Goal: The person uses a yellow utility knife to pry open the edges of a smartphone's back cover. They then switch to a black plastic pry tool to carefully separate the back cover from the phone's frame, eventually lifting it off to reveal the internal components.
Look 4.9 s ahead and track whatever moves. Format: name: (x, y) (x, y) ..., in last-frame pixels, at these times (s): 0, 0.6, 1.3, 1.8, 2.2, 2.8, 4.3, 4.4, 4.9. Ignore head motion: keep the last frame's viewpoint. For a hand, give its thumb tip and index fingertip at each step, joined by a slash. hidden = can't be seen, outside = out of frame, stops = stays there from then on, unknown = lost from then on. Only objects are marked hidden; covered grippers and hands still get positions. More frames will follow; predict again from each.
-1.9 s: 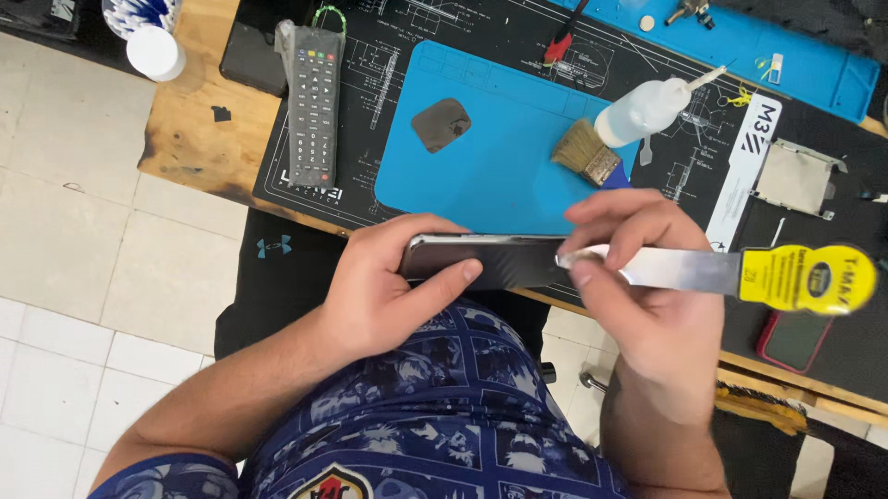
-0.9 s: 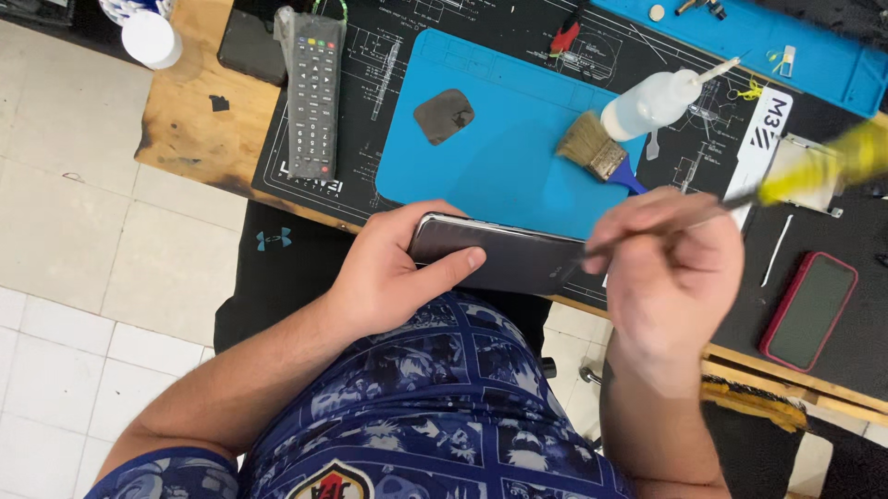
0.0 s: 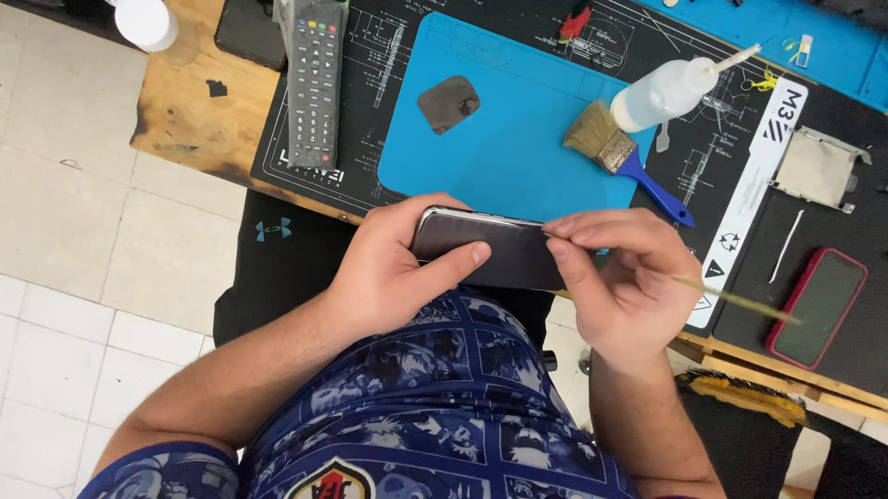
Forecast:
gray striped smartphone: (499, 249) (499, 246) (496, 254) (501, 266) (502, 272) (450, 268) (450, 286) stops
yellow-handled metal knife: (701, 288) (617, 338) (637, 320) (657, 172) (586, 167) (496, 181) (498, 203) (495, 206) (507, 203)
black plastic pry card: (448, 104) (448, 104) (448, 104) (448, 104) (448, 104) (448, 104) (508, 251) (507, 249) (497, 259)
left hand: (483, 249)/(470, 244) (483, 244)/(473, 232) (489, 255)/(487, 238) (494, 268)/(490, 244) (485, 269)/(479, 259) (426, 262)/(428, 253) (432, 285)/(422, 277) stops
right hand: (556, 239)/(582, 243) (533, 254)/(544, 258) (547, 230)/(549, 243) (552, 237)/(580, 189) (532, 245)/(541, 161) (561, 214)/(549, 203) (488, 254)/(489, 245) (490, 252)/(490, 242) (485, 263)/(473, 258)

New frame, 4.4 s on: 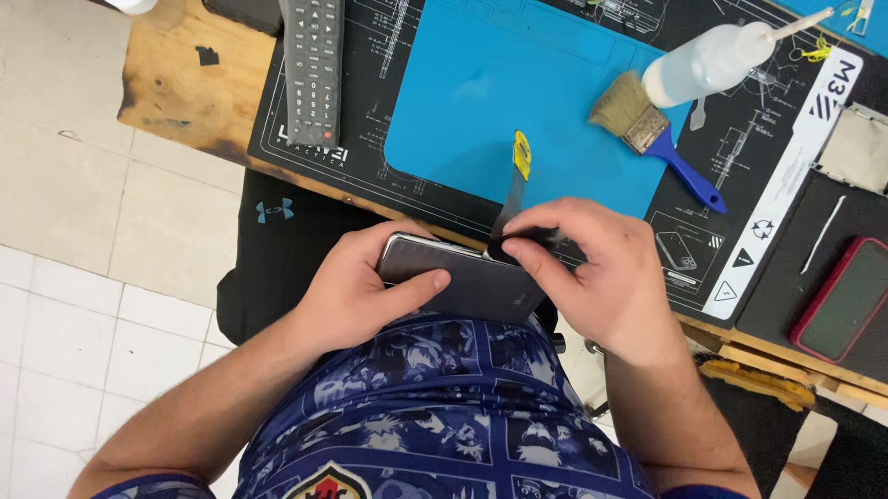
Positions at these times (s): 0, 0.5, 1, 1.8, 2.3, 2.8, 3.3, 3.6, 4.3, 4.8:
yellow-handled metal knife: (513, 191) (527, 188) (536, 201) (541, 203) (546, 225) (537, 227) (530, 228) (529, 214) stops
black plastic pry card: (527, 241) (516, 251) (518, 257) (523, 265) (542, 268) (573, 263) (571, 282) (584, 274) (566, 289) (560, 301)
left hand: (445, 277)/(435, 266) (449, 279)/(435, 270) (451, 286)/(439, 275) (453, 285)/(438, 277) (449, 282)/(431, 276) (435, 280)/(432, 266) (433, 281)/(429, 267) (436, 271)/(428, 260) (428, 273)/(418, 265) (427, 270)/(418, 262)
right hand: (508, 242)/(508, 232) (503, 255)/(489, 249) (511, 268)/(501, 261) (516, 276)/(513, 270) (537, 284)/(532, 275) (556, 286)/(548, 264) (547, 296)/(553, 276) (558, 277)/(558, 275) (545, 289)/(547, 294) (533, 303)/(535, 309)

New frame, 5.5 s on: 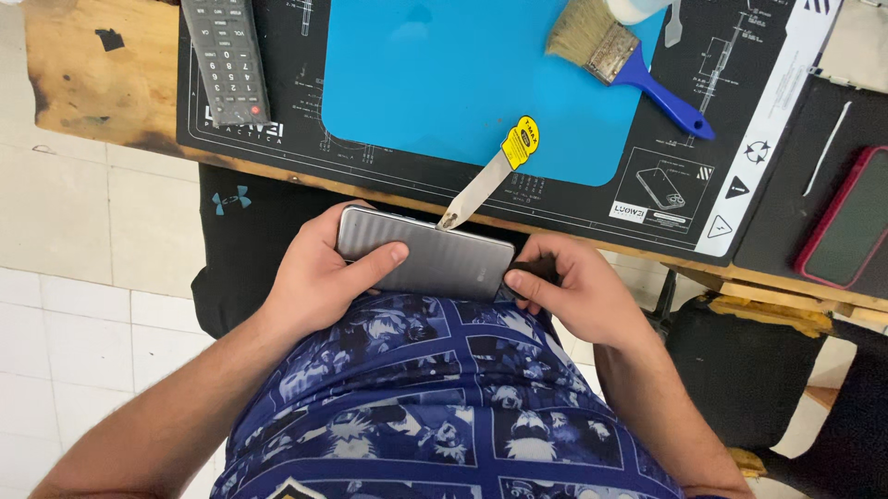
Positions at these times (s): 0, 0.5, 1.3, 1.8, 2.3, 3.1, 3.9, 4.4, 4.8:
gray striped smartphone: (426, 254) (428, 223) (410, 171) (409, 173) (408, 174) (413, 177) (403, 170) (443, 206) (435, 194)
yellow-handled metal knife: (490, 175) (482, 143) (450, 63) (451, 63) (450, 63) (451, 67) (444, 65) (465, 94) outside
black plastic pry card: (536, 269) (561, 214) (531, 142) (531, 142) (531, 142) (541, 151) (533, 134) (569, 201) (560, 180)
clear squeeze bottle: (638, 6) (638, 6) (617, 203) (595, 230) (599, 230) (778, 103) (792, 61) stops
left hand: (389, 248)/(380, 238) (399, 222)/(390, 206) (379, 165)/(376, 150) (380, 168)/(372, 149) (378, 167)/(370, 150) (379, 167)/(375, 150) (376, 162)/(367, 150) (412, 198)/(404, 179) (401, 185)/(397, 170)
right hand: (507, 278)/(513, 281) (534, 236)/(547, 202) (602, 238)/(626, 182) (585, 253)/(589, 214) (588, 253)/(591, 215) (737, 105)/(834, 72) (545, 133)/(556, 98) (626, 116)/(481, 132) (583, 62)/(523, 13)

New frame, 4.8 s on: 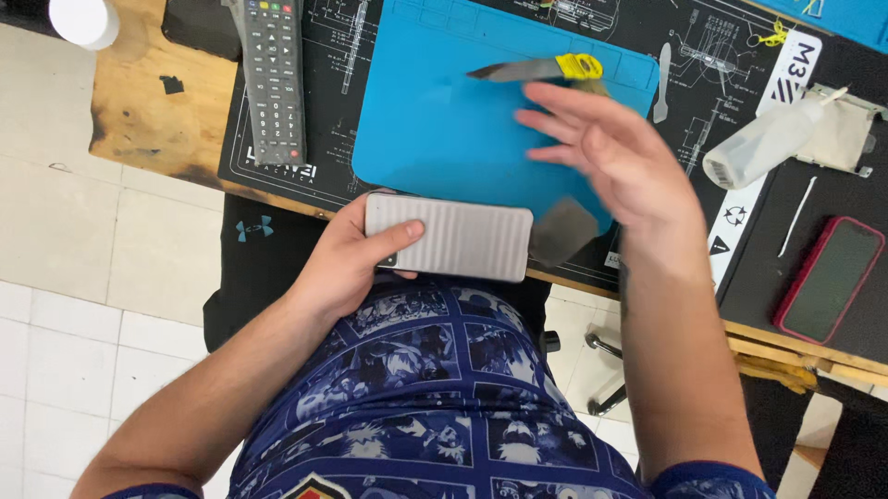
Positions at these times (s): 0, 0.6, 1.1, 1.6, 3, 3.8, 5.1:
gray striped smartphone: (448, 237) (498, 261) (435, 337) (431, 355) (424, 355) (508, 250) (478, 274)
black plastic pry card: (562, 231) (603, 194) (546, 295) (544, 324) (542, 354) (650, 210) (576, 215)
left hand: (419, 227)/(414, 213) (488, 274)/(489, 225) (452, 392)/(440, 314) (451, 408)/(443, 328) (447, 405)/(432, 330) (507, 269)/(480, 242) (484, 270)/(485, 217)
right hand: (587, 138)/(537, 92) (568, 227)/(579, 218) (515, 299)/(545, 331) (512, 320)/(543, 351) (507, 350)/(532, 376) (616, 192)/(626, 245) (535, 212)/(553, 253)

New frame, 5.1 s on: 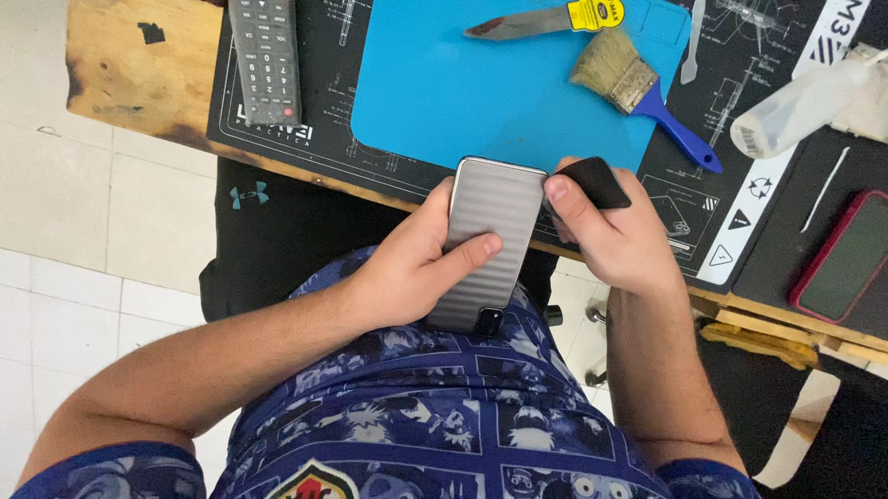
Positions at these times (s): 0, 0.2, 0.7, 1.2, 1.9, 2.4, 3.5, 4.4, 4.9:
gray striped smartphone: (486, 245) (458, 218) (478, 235) (489, 243) (479, 238) (479, 240) (474, 242) (458, 235) (459, 235)
black plastic pry card: (592, 183) (510, 250) (610, 162) (585, 159) (589, 175) (589, 178) (568, 211) (522, 253) (522, 267)
left hand: (493, 241)/(494, 185) (461, 202)/(453, 157) (485, 243)/(474, 195) (490, 255)/(483, 196) (478, 241)/(470, 196) (480, 245)/(477, 191) (477, 242)/(468, 195) (461, 223)/(451, 183) (460, 221)/(450, 189)
right hand: (549, 179)/(566, 224) (477, 241)/(498, 271) (570, 149)/(579, 211) (568, 170)/(608, 183) (541, 181)/(578, 217) (546, 169)/(582, 205) (525, 201)/(552, 242) (490, 253)/(512, 272) (490, 265)/(497, 283)

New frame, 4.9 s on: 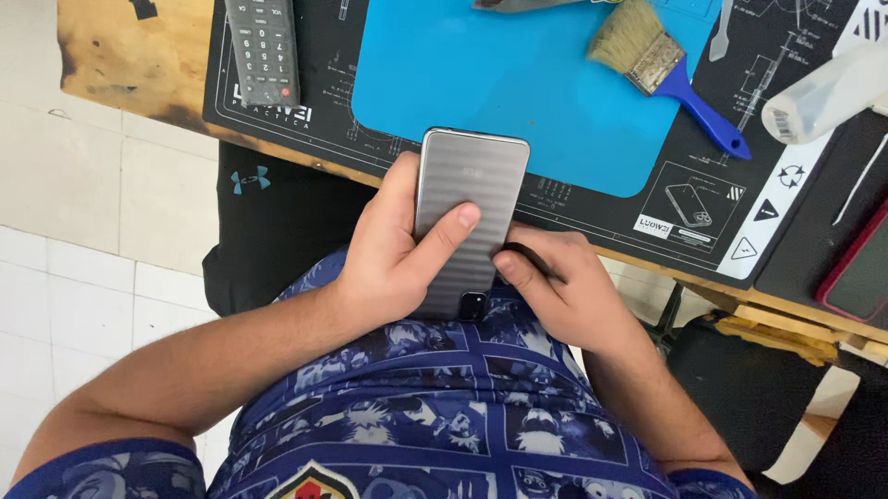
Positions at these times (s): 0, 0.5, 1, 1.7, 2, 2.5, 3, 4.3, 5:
gray striped smartphone: (465, 225) (465, 220) (465, 218) (464, 218) (462, 216) (461, 209) (470, 200) (485, 235) (430, 265)
black plastic pry card: (531, 259) (528, 267) (527, 268) (528, 271) (527, 275) (528, 275) (549, 243) (620, 166) (553, 218)
left hand: (466, 210)/(456, 175) (464, 203)/(451, 172) (465, 200)/(447, 176) (465, 192)/(448, 175) (462, 189)/(444, 171) (459, 180)/(443, 163) (477, 195)/(473, 123) (505, 259)/(498, 216) (447, 290)/(471, 251)
right hand: (498, 257)/(505, 275) (495, 267)/(504, 287) (495, 267)/(509, 292) (496, 269)/(506, 295) (494, 266)/(510, 293) (496, 267)/(506, 283) (508, 238)/(534, 273) (570, 154)/(623, 199) (519, 238)/(519, 243)

